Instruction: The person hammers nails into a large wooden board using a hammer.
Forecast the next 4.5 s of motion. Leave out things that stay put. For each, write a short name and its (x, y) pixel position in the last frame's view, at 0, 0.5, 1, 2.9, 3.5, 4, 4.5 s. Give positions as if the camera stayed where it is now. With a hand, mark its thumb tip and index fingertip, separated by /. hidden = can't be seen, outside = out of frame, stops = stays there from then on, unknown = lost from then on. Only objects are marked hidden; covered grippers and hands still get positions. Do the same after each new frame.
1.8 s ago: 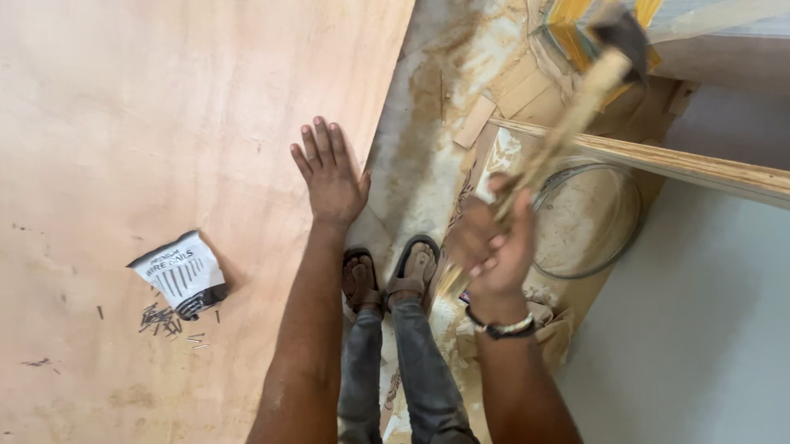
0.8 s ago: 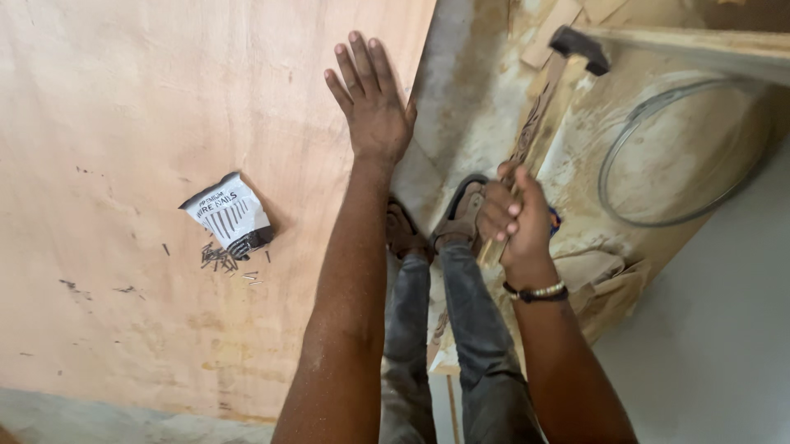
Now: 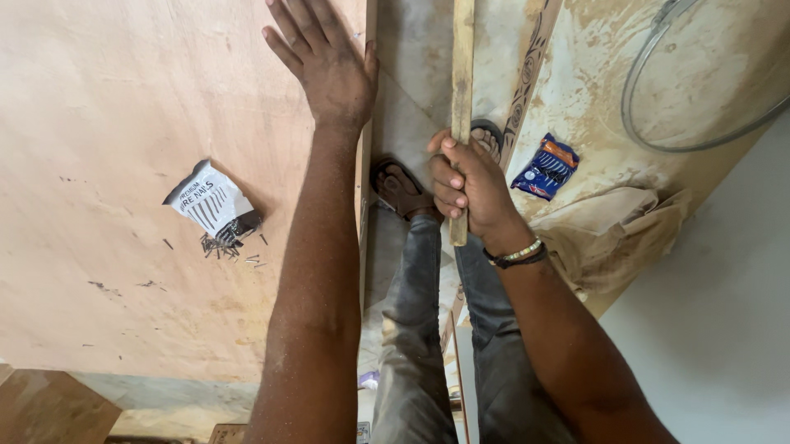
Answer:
wooden-handled hammer: (463, 74) (463, 78) (475, 74) (442, 78) (465, 60) (490, 74) (442, 82)
left hand: (373, 37)/outside (368, 39)/outside (372, 40)/(312, 3) (366, 33)/(329, 21) (376, 36)/(333, 15) unknown
right hand: (448, 140)/(437, 149) (449, 134)/(440, 143) (459, 119)/(446, 129) (452, 109)/(421, 126) (525, 79)/(499, 141) (505, 103)/(473, 137) (443, 140)/(444, 149)

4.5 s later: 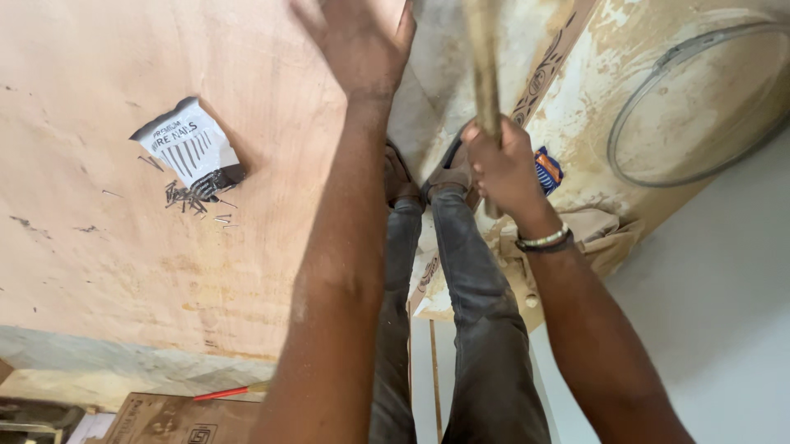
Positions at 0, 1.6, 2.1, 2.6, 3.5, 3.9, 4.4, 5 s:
wooden-handled hammer: (485, 68) (461, 79) (501, 86) (459, 75) (487, 69) (495, 22) (365, 77) (270, 101)
handful of wire nails: (189, 196) (189, 196) (189, 196) (189, 196) (189, 196) (189, 196) (189, 196) (208, 188)
left hand: outside (408, 3)/outside (417, 7)/outside (399, 67)/(337, 22) (412, 100)/(334, 15) (414, 103)/(333, 16) (209, 211)/(159, 222) (201, 193)/(195, 190)
right hand: (473, 128)/(470, 138) (467, 152)/(478, 148) (469, 125)/(477, 128) (460, 135)/(473, 140) (478, 101)/(492, 110) (483, 94)/(491, 110) (382, 141)/(397, 153) (295, 151)/(317, 168)

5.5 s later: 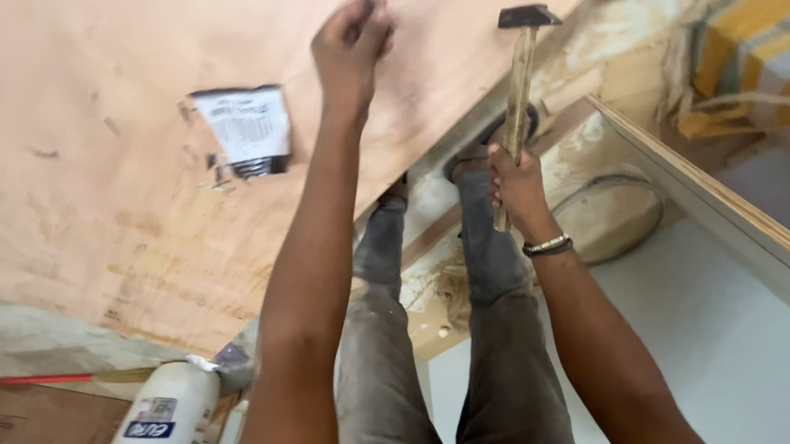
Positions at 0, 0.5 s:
wooden-handled hammer: (517, 105) (645, 99)
right hand: (492, 144)/(496, 164) (611, 136)/(609, 155)

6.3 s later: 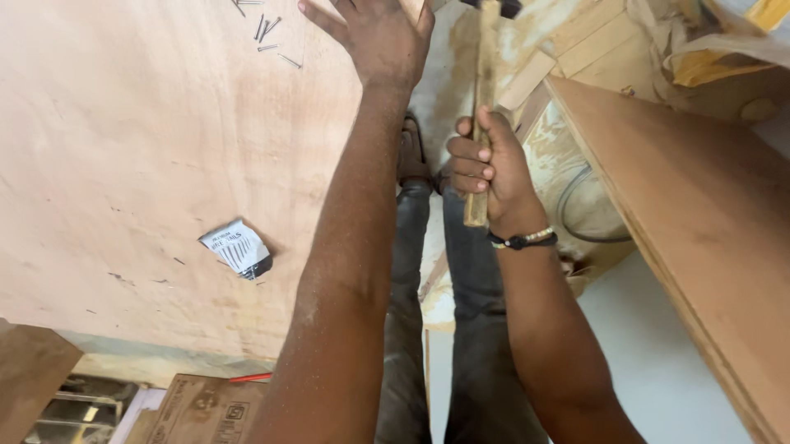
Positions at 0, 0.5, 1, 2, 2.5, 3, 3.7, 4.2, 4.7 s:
wooden-handled hammer: (485, 92) (518, 109) (466, 59) (526, 54) (489, 72) (554, 56) outside (504, 122) (444, 108)
right hand: (485, 100)/(467, 125) (532, 118)/(509, 118) (464, 69)/(450, 82) (513, 74)/(492, 74) (467, 137)/(467, 121) (538, 90)/(519, 106) outside/(383, 10) (503, 145)/(491, 159) (430, 140)/(425, 162)

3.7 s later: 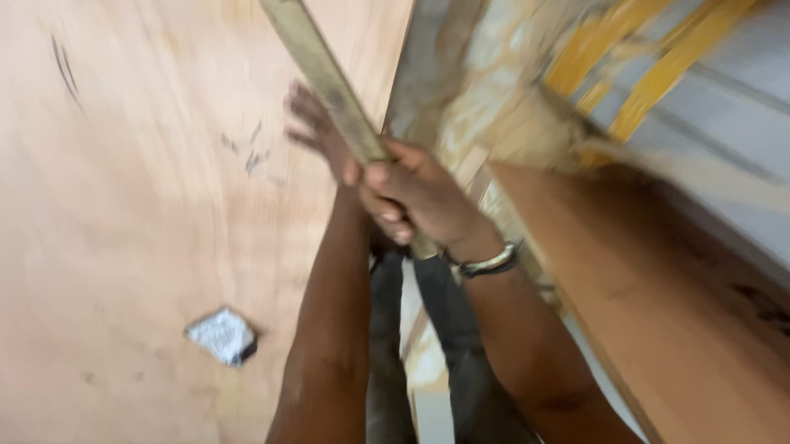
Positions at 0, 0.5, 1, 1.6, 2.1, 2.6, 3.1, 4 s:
wooden-handled hammer: (336, 99) (453, 219) (406, 211) (493, 107) (485, 73) (456, 200) (546, 198) (531, 186)
left hand: (358, 102)/(306, 79) (378, 149)/(324, 113) (390, 139)/(335, 105) (388, 129)/(310, 76) (388, 141)/(308, 84) (378, 131)/(307, 79) (376, 125)/(298, 79) (384, 135)/(323, 90)
right hand: (374, 170)/(355, 183) (455, 236)/(448, 248) (398, 237)/(395, 255) (482, 137)/(461, 143) (476, 142)/(445, 153) (451, 225)/(437, 230) (536, 187)/(501, 200) (548, 200)/(532, 224)

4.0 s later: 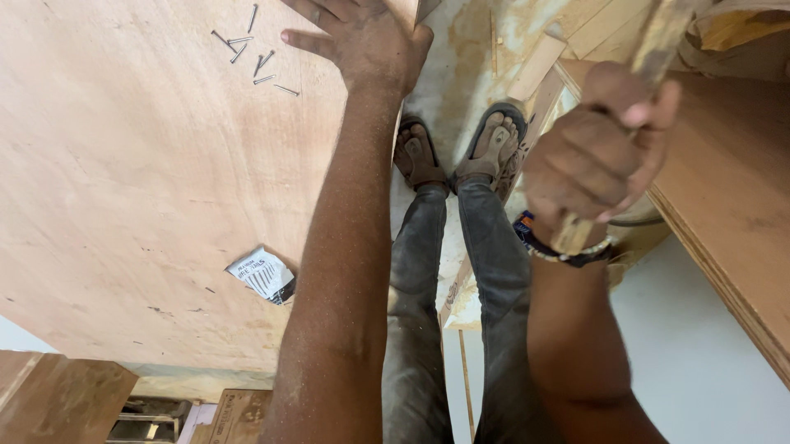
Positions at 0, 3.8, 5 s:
wooden-handled hammer: (652, 62) (471, 76) (568, 125)
right hand: (676, 87)/(649, 126) (470, 135)/(472, 134) (487, 141)/(485, 138)

